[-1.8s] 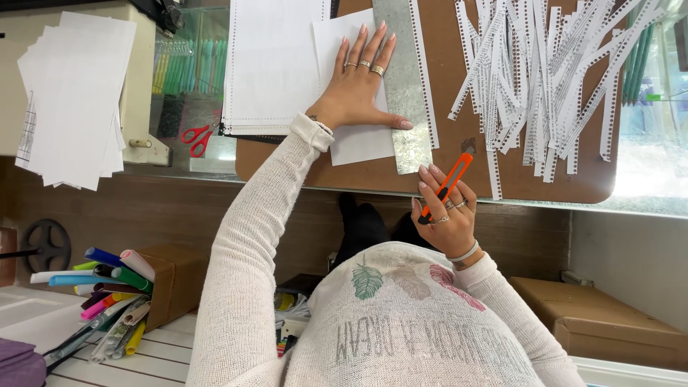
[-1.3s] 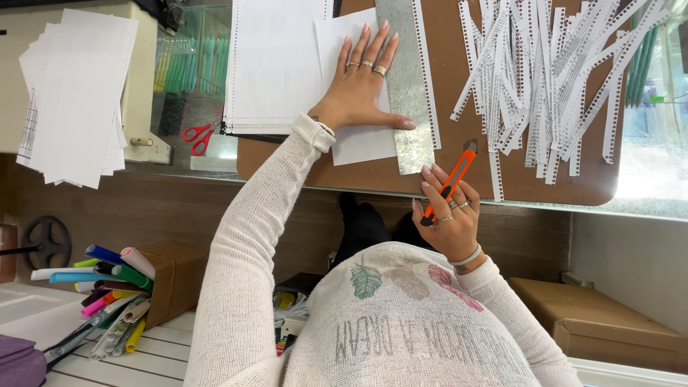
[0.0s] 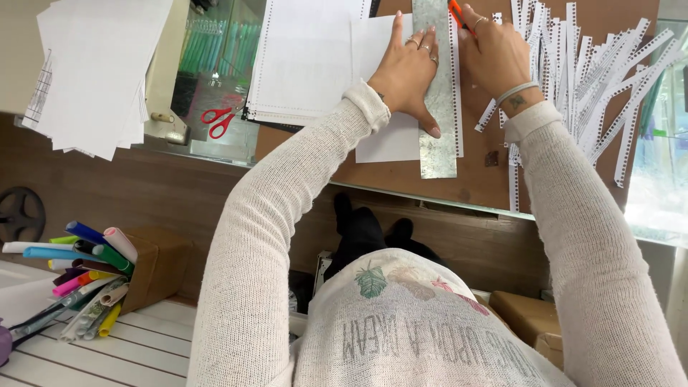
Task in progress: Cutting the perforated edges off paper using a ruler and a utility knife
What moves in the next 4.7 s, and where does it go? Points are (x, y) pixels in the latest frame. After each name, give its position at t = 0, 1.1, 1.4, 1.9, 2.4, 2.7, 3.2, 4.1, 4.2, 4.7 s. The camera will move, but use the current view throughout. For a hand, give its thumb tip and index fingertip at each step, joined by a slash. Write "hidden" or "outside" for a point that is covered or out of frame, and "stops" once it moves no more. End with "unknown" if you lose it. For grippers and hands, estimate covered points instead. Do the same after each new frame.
orange utility knife: (457, 15) (454, 84) (453, 122) (454, 167) (484, 167) (468, 163) (557, 201) (458, 171) (444, 166) (479, 215)
metal ruler: (434, 84) (431, 89) (429, 91) (429, 91) (430, 83) (429, 84) (430, 85) (430, 85) (431, 88) (444, 134)
white paper sheet: (393, 88) (392, 108) (391, 112) (388, 105) (388, 84) (388, 86) (387, 82) (384, 88) (384, 89) (389, 95)
perforated paper strip: hidden hidden hidden (451, 82) (451, 82) (449, 73) (517, 30) hidden hidden hidden
left hand: (439, 141)/(436, 46) (435, 140)/(431, 50) (432, 140)/(429, 47) (433, 141)/(428, 45) (435, 139)/(432, 34) (435, 140)/(465, 40) (507, 107)/(513, 34) (400, 59)/outside (404, 64)/(384, 1) (393, 33)/(376, 21)
right hand: (465, 30)/(462, 5) (459, 102)/(462, 95) (458, 145)/(462, 117) (458, 200)/(465, 167) (500, 190)/(492, 160) (486, 183)/(475, 158) (543, 224)/(543, 211) (413, 213)/(429, 169) (419, 200)/(423, 165) (468, 211)/(462, 211)

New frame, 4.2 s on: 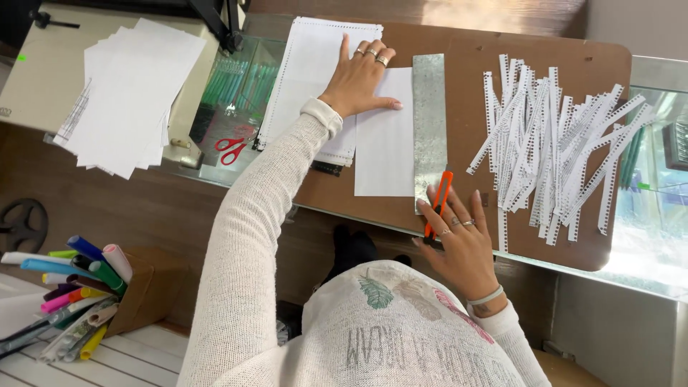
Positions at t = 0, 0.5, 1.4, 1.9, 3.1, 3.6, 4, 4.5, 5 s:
orange utility knife: (439, 204) (479, 253) (453, 249) (443, 224) (527, 174) (489, 180) stops
metal ruler: (430, 133) (440, 175) (433, 170) (425, 160) (424, 139) stops
white paper sheet: (387, 131) (392, 136) (96, 86) (132, 92) hidden hidden hidden hidden hidden
stack of trimmed white sheets: (131, 97) (131, 97) (131, 97) (105, 105) (211, 95) (378, 139) (394, 151) (370, 143) (367, 147)
left hand: (406, 110)/(390, 57) (397, 83)/(383, 73) (45, 149)/outside (79, 146)/(83, 172) (182, 143)/(158, 119) (303, 148)/(314, 148) (303, 148)/(313, 146) (310, 164)/(304, 147) (309, 155)/(303, 140)
right hand: (416, 235)/(420, 202) (461, 248)/(454, 248) (439, 249)/(438, 247) (417, 246)/(435, 217) (526, 208)/(513, 202) (477, 175)/(512, 134) (440, 161)/(459, 144) (414, 143)/(442, 133) (418, 153)/(440, 133)

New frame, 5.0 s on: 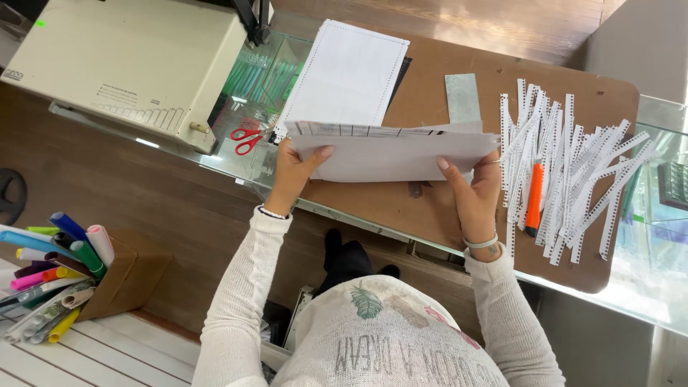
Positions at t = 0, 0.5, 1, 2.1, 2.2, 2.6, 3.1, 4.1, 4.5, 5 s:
metal ruler: (467, 134) (467, 134) (467, 134) (467, 134) (467, 134) (459, 152) (456, 154) (455, 175) stops
stack of trimmed white sheets: (389, 152) (398, 155) (393, 158) (168, 84) (83, 82) (128, 95) (142, 86) stops
white sheet with perforated borders: (346, 81) (346, 81) (346, 81) (346, 81) (346, 81) (346, 81) (346, 81) (336, 93) (337, 94) (335, 88)
left hand: (330, 153)/(325, 138) (347, 164)/(335, 137) (344, 156)/(284, 104) (170, 132)/(133, 131) (104, 117)/(74, 125) (124, 125)/(103, 135) (132, 116)/(119, 132) (314, 121)/(273, 92) (310, 120)/(271, 92) (303, 112)/(270, 95)
right hand: (440, 162)/(464, 146) (449, 159)/(482, 139) (445, 165)/(522, 138) (470, 197)/(523, 169) (476, 209)/(527, 184) (431, 248)/(452, 217) (432, 245)/(452, 215) (462, 238)/(449, 234) stops

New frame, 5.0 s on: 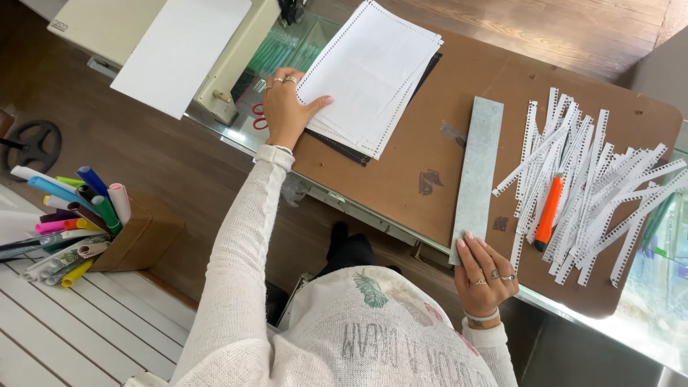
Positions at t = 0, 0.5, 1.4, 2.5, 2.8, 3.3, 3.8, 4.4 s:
orange utility knife: (548, 211) (548, 211) (548, 211) (568, 207) (584, 202) (548, 219) (509, 224) (532, 252)
metal ruler: (476, 181) (498, 169) (441, 162) (441, 160) (441, 161) (442, 159) (452, 157) (457, 155)
white sheet with perforated borders: (368, 75) (376, 85) (419, 146) (412, 144) (413, 145) (417, 142) stops
left hand: (332, 98)/(301, 77) (311, 77)/(304, 78) (373, 112)/(337, 98) (449, 173)/(453, 124) (441, 191)/(448, 120) (435, 198)/(450, 120) (446, 195)/(461, 119) (449, 194)/(469, 118)
right hand: (469, 243)/(459, 241) (498, 241)/(507, 233) (410, 243)/(414, 208) (563, 219)/(574, 206) (580, 215)/(591, 194) (541, 226)/(550, 209) (495, 227)/(501, 236) (503, 242)/(484, 260)

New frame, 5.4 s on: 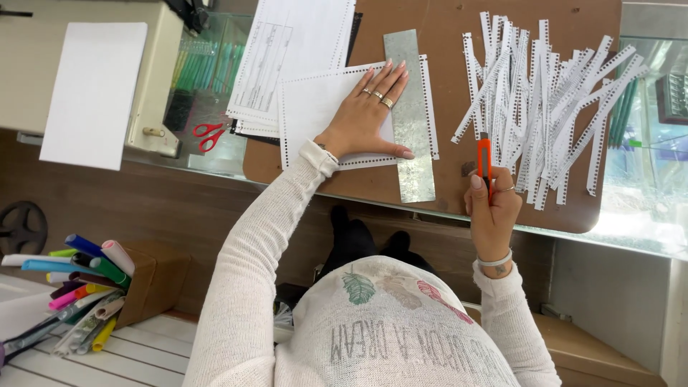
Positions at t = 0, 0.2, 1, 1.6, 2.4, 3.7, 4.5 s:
orange utility knife: (485, 167) (468, 155) (479, 75) (528, 80) (490, 88) (424, 72) (431, 157)
right hand: (478, 176)/(474, 183) (467, 173)/(471, 169) (486, 105)/(500, 68) (531, 115)/(536, 81) (495, 115)/(494, 84) (429, 97)/(433, 75) (444, 194)/(444, 161)

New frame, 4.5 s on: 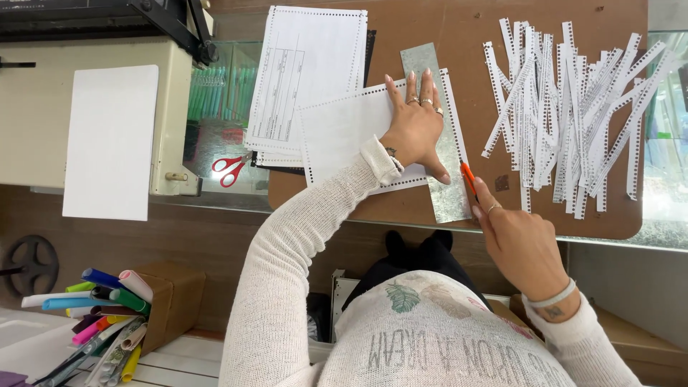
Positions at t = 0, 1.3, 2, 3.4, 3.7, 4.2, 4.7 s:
orange utility knife: (470, 183) (537, 171) (526, 217) outside outside outside (659, 197)
metal ruler: (435, 132) (436, 134) (433, 137) (576, 129) (590, 117) (555, 119) (525, 128)
white sheet with perforated borders: (382, 134) (365, 140) (369, 148) (373, 161) (310, 98) (383, 150) (337, 152)
perforated paper strip: (455, 118) (465, 143) hidden hidden hidden hidden hidden
left hand: (448, 188)/(435, 88) (465, 159)/(481, 118) (386, 136)/(374, 75) (346, 132)/(319, 144) (280, 126)/(272, 118) (381, 183)/(393, 184) (343, 187)/(352, 172)
right hand: (481, 214)/(477, 180) (553, 195)/(543, 161) (498, 244)/(497, 222) (685, 191)/(681, 188) (687, 180)/(676, 176) (641, 186)/(650, 192) (602, 194)/(598, 198)

